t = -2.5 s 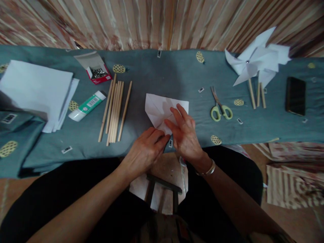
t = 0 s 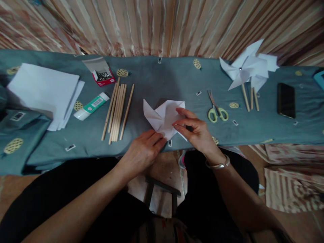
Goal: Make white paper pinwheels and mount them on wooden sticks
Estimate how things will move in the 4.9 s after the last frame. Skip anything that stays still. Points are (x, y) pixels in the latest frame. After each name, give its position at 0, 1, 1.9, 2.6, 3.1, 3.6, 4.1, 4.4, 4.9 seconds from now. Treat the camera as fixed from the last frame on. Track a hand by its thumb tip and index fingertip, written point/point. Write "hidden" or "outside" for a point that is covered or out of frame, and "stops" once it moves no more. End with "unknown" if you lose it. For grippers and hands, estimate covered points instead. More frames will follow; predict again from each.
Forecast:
left hand: (160, 145)/(166, 141) (160, 145)/(163, 142) (159, 144)/(162, 142) (159, 145)/(162, 143) (159, 144)/(162, 143) (160, 142)/(165, 136) (164, 138)/(169, 132) (162, 138)/(168, 133) (151, 128)/(158, 127)
right hand: (175, 126)/(172, 126) (167, 123)/(166, 124) (167, 122)/(164, 120) (167, 123)/(165, 123) (170, 129)/(159, 123) (168, 130)/(159, 119) (181, 123)/(169, 112) (180, 111)/(175, 100) (186, 124)/(185, 119)

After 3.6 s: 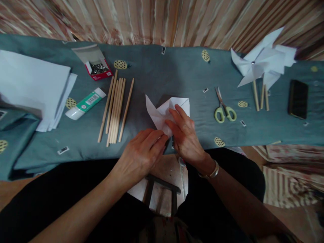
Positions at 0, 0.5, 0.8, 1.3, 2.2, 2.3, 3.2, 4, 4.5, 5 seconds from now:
white paper pinwheel: (166, 117) (167, 117) (169, 119) (168, 124) (167, 126) (168, 127) (166, 126) stops
left hand: (163, 145)/(168, 138) (167, 140)/(172, 133) (165, 140)/(171, 134) (153, 130)/(161, 128) (169, 149)/(168, 148) (169, 149)/(169, 149) (171, 154)/(172, 153) stops
right hand: (171, 130)/(162, 118) (186, 123)/(173, 111) (185, 110)/(179, 98) (191, 125)/(190, 118) (191, 139)/(188, 135) (190, 136)/(188, 132) (171, 130)/(167, 129) (171, 129)/(168, 131) (171, 130)/(167, 131) (170, 130)/(165, 130)

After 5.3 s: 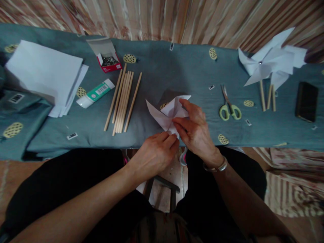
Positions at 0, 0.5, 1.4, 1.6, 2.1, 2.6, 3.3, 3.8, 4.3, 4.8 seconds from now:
white paper pinwheel: (171, 118) (171, 118) (173, 112) (174, 112) (173, 115) (172, 115) stops
left hand: (175, 147)/(174, 147) (174, 145)/(177, 142) (170, 129)/(176, 121) (170, 129)/(176, 122) (169, 132)/(175, 125) (172, 131)/(173, 128) (171, 132)/(175, 127) (157, 116)/(157, 108) (162, 123)/(158, 115) (176, 119)/(174, 116)
right hand: (176, 123)/(170, 124) (179, 130)/(169, 122) (182, 129)/(170, 122) (182, 129)/(168, 121) (182, 130)/(171, 122) (184, 128)/(171, 121) (180, 128)/(169, 120) (178, 131)/(170, 122) (180, 127)/(172, 120) (182, 130)/(172, 119)

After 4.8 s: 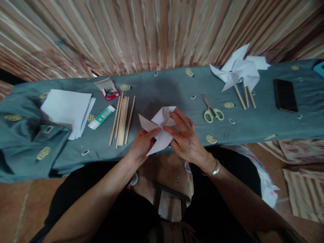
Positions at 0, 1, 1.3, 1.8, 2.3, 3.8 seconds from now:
white paper pinwheel: (161, 128) (163, 125) (164, 125) (167, 125) (167, 125) (162, 119)
left hand: (163, 129)/(163, 126) (165, 125)/(162, 123) (166, 126)/(164, 123) (170, 126)/(166, 121) (171, 125)/(166, 120) (166, 120)/(161, 116)
right hand: (172, 137)/(162, 129) (174, 135)/(172, 130) (173, 133)/(173, 132) (173, 130)/(175, 133) (174, 129)/(176, 133) (177, 131)/(174, 130)

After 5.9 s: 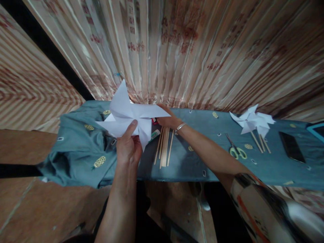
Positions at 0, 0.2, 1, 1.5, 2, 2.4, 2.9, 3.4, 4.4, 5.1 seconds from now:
white paper pinwheel: (134, 117) (133, 118) (143, 119) (171, 125) (186, 129) (189, 131) (200, 134) (206, 138) stops
small metal thumbtack: hidden hidden (179, 128) (199, 145) (197, 145) (202, 143) (211, 140) (208, 141) stops
left hand: (137, 121)/(126, 112) (136, 121)/(126, 113) (147, 122)/(137, 114) (174, 127)/(165, 120) (190, 131)/(180, 125) (192, 133)/(184, 128) (203, 136)/(194, 131) (211, 139)/(202, 134) (208, 140)/(202, 137) (209, 141)/(203, 137)
right hand: (157, 116)/(152, 116) (157, 117)/(153, 116) (182, 129)/(180, 130) (203, 145)/(199, 145) (199, 146)/(198, 147) (202, 147)/(199, 150) (215, 141)/(216, 142) (210, 141)/(210, 143) (208, 141)/(209, 142) (208, 141)/(209, 139)

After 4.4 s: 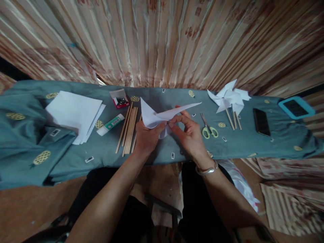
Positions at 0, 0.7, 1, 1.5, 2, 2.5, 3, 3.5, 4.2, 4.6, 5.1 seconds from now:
white paper pinwheel: (166, 121) (167, 120) (169, 122) (172, 126) (171, 132) stops
small metal thumbtack: (168, 123) (169, 123) hidden hidden hidden hidden hidden hidden hidden hidden (174, 133)
left hand: (168, 123)/(162, 119) (169, 123)/(163, 119) (172, 125)/(165, 122) (175, 129)/(168, 126) (175, 134)/(167, 130) (176, 136)/(169, 131) stops
right hand: (169, 124)/(170, 125) (170, 123)/(173, 121) (172, 125)/(186, 101) (174, 129)/(185, 103) (173, 134)/(180, 111) (174, 135)/(180, 114) (174, 134)/(179, 114) (174, 133)/(178, 118) stops

